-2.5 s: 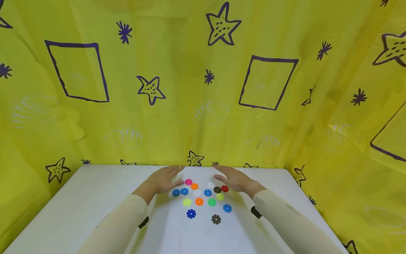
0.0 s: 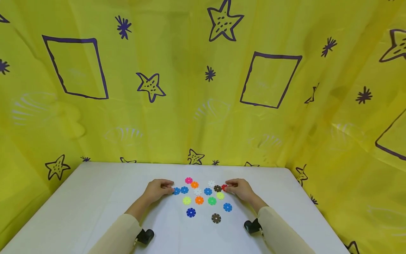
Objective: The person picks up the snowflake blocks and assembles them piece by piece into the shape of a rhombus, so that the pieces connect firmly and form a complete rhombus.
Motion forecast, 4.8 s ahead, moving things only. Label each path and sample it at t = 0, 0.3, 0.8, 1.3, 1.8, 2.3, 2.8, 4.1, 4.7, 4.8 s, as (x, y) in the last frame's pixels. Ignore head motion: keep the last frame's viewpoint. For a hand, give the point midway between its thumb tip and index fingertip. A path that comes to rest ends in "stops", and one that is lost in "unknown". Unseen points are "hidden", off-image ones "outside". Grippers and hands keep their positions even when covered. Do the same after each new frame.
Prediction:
light blue snowflake block: (176, 191) (177, 190) (176, 191) (176, 190) (176, 190) (175, 189) (175, 191) (178, 206) (183, 215) (185, 217)
red snowflake block: (225, 188) (225, 187) (225, 187) (226, 188) (226, 188) (228, 189) (229, 192) (232, 204) (229, 211) (227, 212)
left hand: (176, 188) (177, 190) (178, 191) (178, 191) (178, 190) (177, 189) (176, 190) (180, 205) (186, 214) (188, 215)
right hand: (229, 187) (228, 188) (228, 189) (229, 190) (229, 190) (231, 189) (231, 193) (234, 205) (231, 213) (229, 213)

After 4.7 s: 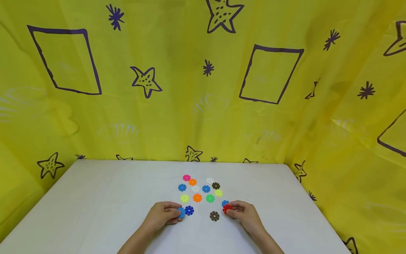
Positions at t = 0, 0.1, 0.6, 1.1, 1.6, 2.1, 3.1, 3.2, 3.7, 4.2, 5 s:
light blue snowflake block: (181, 213) (183, 215) (188, 219) (192, 222) (194, 222) (196, 219) stops
red snowflake block: (227, 209) (226, 210) (218, 217) (213, 220) (207, 221) (205, 219) stops
left hand: (184, 212) (186, 213) (191, 219) (196, 221) (198, 220) (201, 217) (201, 216) (201, 216) stops
right hand: (229, 210) (228, 210) (219, 217) (212, 221) (207, 223) (206, 219) stops

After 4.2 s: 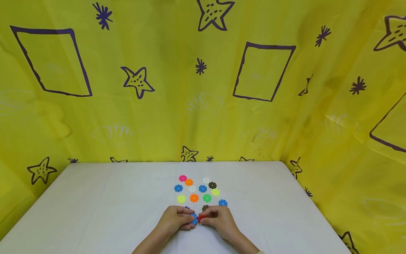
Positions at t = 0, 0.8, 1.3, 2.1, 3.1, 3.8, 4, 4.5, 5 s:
right hand: (202, 219) (202, 220) (202, 219) (204, 218) (228, 199) (227, 203) (226, 204) (226, 208) (227, 208)

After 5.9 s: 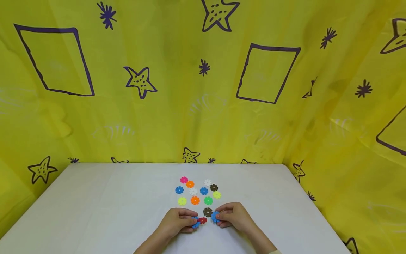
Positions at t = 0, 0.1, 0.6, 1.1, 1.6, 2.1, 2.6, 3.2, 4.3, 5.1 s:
light blue snowflake block: (215, 217) (214, 217) (213, 219) (211, 221) (210, 222) (209, 224) (209, 223) (209, 223) (207, 224) (203, 222)
right hand: (218, 215) (218, 216) (215, 217) (214, 219) (212, 220) (211, 223) (210, 220) (210, 220) (214, 219) (211, 211)

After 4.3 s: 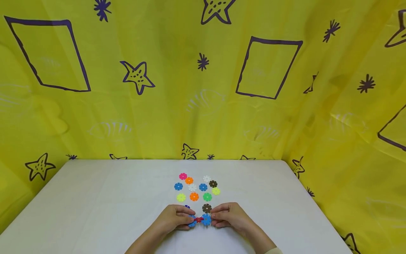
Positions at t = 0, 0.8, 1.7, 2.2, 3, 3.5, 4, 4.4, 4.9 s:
brown snowflake block: (207, 208) (207, 209) (207, 208) (208, 209) (209, 213) stops
right hand: (213, 215) (210, 208) (210, 210) (212, 210) (213, 212) (211, 215) stops

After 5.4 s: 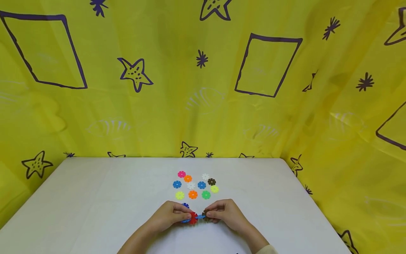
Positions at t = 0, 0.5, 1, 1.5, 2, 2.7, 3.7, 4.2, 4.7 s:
light blue snowflake block: (186, 221) (184, 222) (181, 225) (186, 238) (186, 234) (183, 240) stops
red snowflake block: (193, 219) (192, 220) (190, 223) (193, 232) (192, 227) (189, 231) stops
light blue snowflake block: (200, 217) (199, 219) (198, 221) (199, 225) (197, 219) (194, 223) stops
brown snowflake block: (206, 214) (205, 216) (204, 218) (203, 219) (201, 214) (197, 218) stops
left hand: (196, 217) (196, 217) (196, 220) (199, 227) (198, 220) stops
right hand: (208, 214) (207, 215) (205, 216) (205, 215) (206, 212) (202, 215) (220, 187) stops

